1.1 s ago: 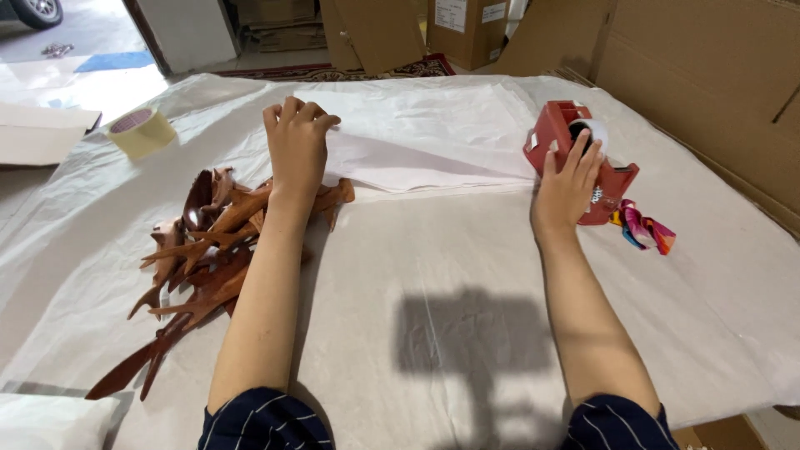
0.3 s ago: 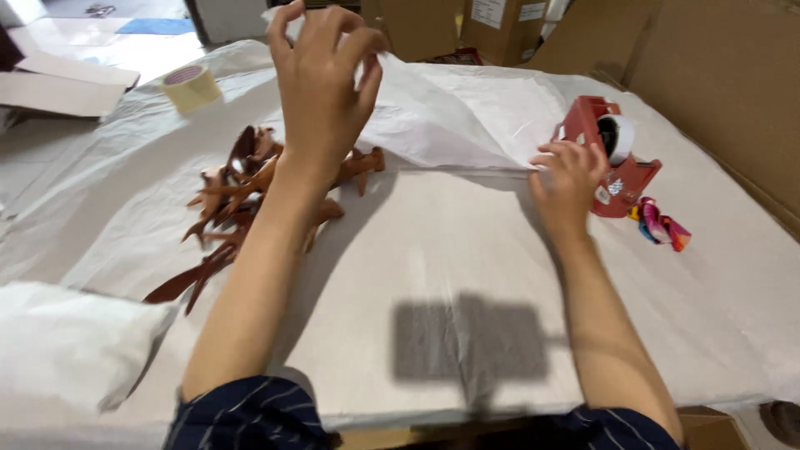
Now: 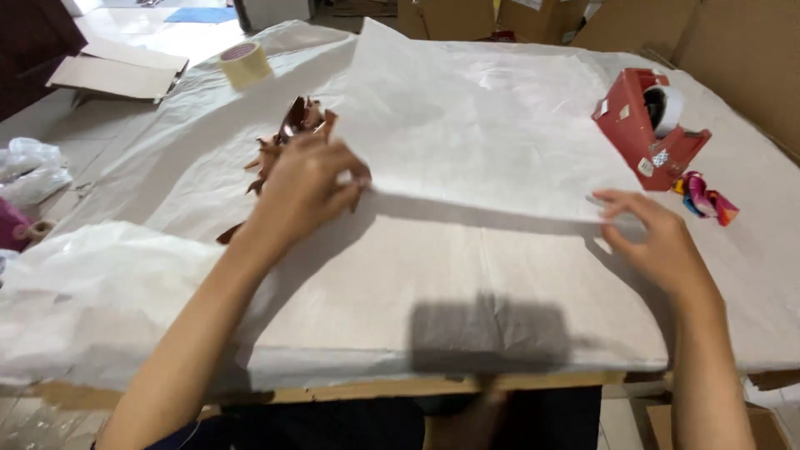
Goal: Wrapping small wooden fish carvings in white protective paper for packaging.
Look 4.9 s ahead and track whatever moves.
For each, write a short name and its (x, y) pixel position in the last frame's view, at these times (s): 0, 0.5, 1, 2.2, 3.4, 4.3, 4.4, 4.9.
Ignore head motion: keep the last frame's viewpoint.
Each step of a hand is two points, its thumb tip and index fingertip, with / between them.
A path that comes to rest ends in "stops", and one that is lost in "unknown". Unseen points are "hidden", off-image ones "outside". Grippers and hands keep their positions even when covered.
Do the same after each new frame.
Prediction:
white wrapping paper sheet: (472, 148) (471, 220) (461, 246) stops
wooden hammerhead shark carving: hidden hidden hidden (371, 177) (467, 218) (455, 228) (454, 227) (462, 261)
left hand: (360, 175)/(365, 177) (403, 258)/(405, 209) (416, 225)/(409, 195) (367, 179)/(356, 155) (390, 228)/(383, 193) (378, 224)/(377, 204) (379, 225)/(377, 204) (391, 293)/(396, 256)
right hand: (602, 226)/(601, 215) (541, 237)/(545, 201) (487, 203)/(507, 187) (476, 206)/(484, 177) (507, 207)/(499, 190) (483, 216)/(487, 191) (480, 217)/(484, 190) (533, 264)/(529, 238)

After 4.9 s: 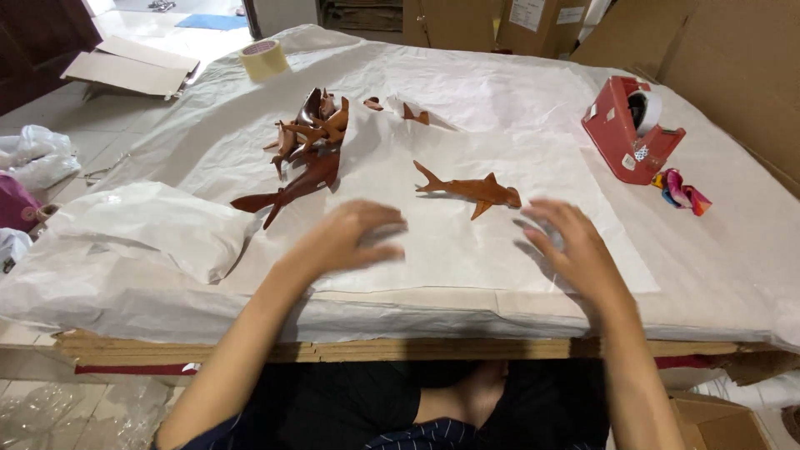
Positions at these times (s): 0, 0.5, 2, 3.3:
white wrapping paper sheet: (475, 206) (478, 222) (480, 189) (474, 180)
left hand: (403, 254)/(407, 225) (336, 292)/(363, 278) (351, 183)/(328, 176) (493, 206)/(493, 188)
right hand: (530, 233)/(527, 211) (622, 331)/(601, 296) (592, 206)/(612, 209) (505, 168)/(507, 189)

